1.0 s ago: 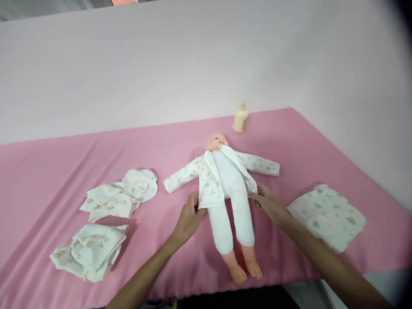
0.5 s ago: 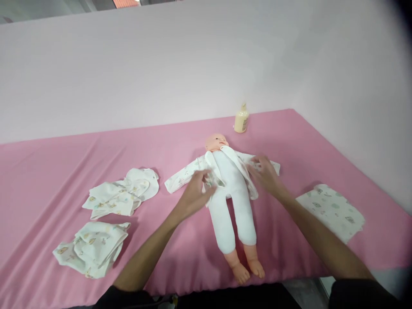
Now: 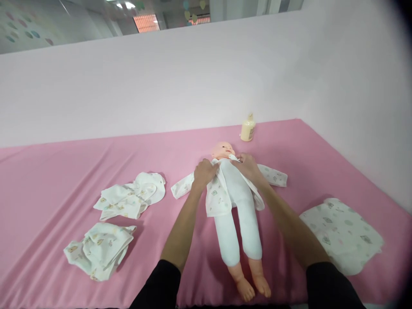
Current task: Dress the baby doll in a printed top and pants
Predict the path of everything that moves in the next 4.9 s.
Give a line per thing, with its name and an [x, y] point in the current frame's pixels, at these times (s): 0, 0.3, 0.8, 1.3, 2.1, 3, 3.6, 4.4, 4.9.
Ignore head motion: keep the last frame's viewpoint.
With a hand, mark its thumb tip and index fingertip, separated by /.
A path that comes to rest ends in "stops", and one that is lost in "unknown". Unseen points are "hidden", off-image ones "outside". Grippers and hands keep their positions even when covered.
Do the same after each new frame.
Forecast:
left hand: [219, 164]/[211, 169] [220, 162]/[216, 164] [217, 158]/[217, 160] [219, 156]/[217, 159] [221, 158]/[221, 161] [221, 161]/[221, 161] [221, 161]/[221, 162] [220, 161]/[222, 161] [221, 163]/[221, 165]

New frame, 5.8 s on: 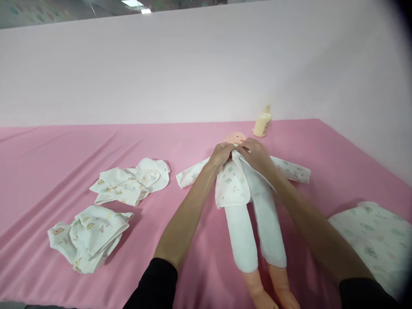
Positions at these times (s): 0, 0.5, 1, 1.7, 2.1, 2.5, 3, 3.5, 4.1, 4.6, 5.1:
white printed baby top: [237, 176] [237, 176] [240, 177] [242, 176] [242, 176] [248, 175] [248, 176] [247, 175] [243, 175] stops
left hand: [236, 147]/[234, 151] [235, 146]/[234, 151] [244, 162]/[235, 163] [222, 152]/[224, 150] [221, 153]/[220, 156] [240, 154]/[239, 160] [238, 154]/[239, 160] [238, 155]/[240, 160] [243, 155]/[242, 158] [243, 152]/[241, 157] [241, 151]/[238, 154]
right hand: [238, 148]/[236, 151] [240, 148]/[236, 153] [247, 161]/[247, 159] [257, 159]/[255, 158] [259, 157]/[268, 153] [251, 153]/[263, 156] [253, 158]/[258, 161] [250, 156]/[260, 160] [243, 150]/[244, 153] [244, 148]/[243, 152] [247, 149]/[246, 150]

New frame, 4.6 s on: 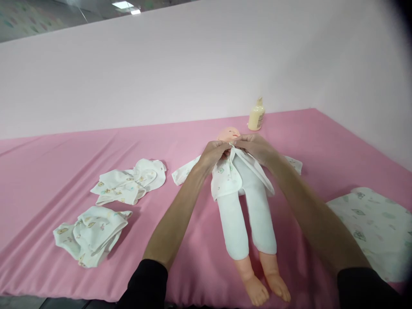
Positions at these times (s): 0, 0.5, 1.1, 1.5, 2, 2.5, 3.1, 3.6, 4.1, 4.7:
right hand: [233, 143]/[233, 147] [236, 143]/[236, 144] [240, 147]/[243, 154] [238, 150]/[237, 154] [237, 154]/[234, 157] [248, 166]/[254, 167] [249, 159]/[260, 163] [249, 158]/[257, 162] [247, 157]/[260, 162] [245, 158]/[254, 164]

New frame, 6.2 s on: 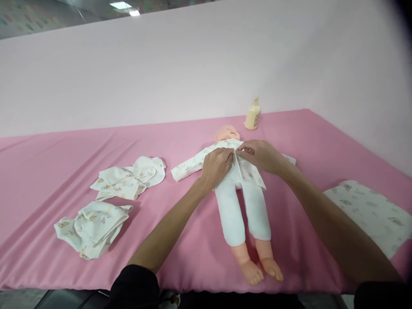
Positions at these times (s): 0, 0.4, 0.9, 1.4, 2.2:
left hand: [229, 155]/[234, 156] [230, 154]/[234, 157] [230, 152]/[231, 160] [229, 152]/[229, 158] [226, 181]/[234, 162]
right hand: [239, 152]/[239, 156] [237, 153]/[239, 160] [234, 152]/[232, 157] [235, 154]/[234, 160] [247, 185]/[241, 177]

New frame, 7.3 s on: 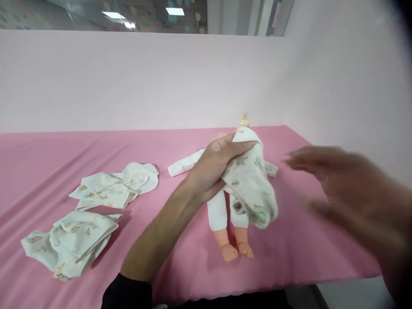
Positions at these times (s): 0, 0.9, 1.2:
white printed baby pants: [250, 179] [283, 148] [290, 167]
left hand: [255, 140]/[251, 150] [225, 145]/[225, 150] [235, 126]/[236, 132]

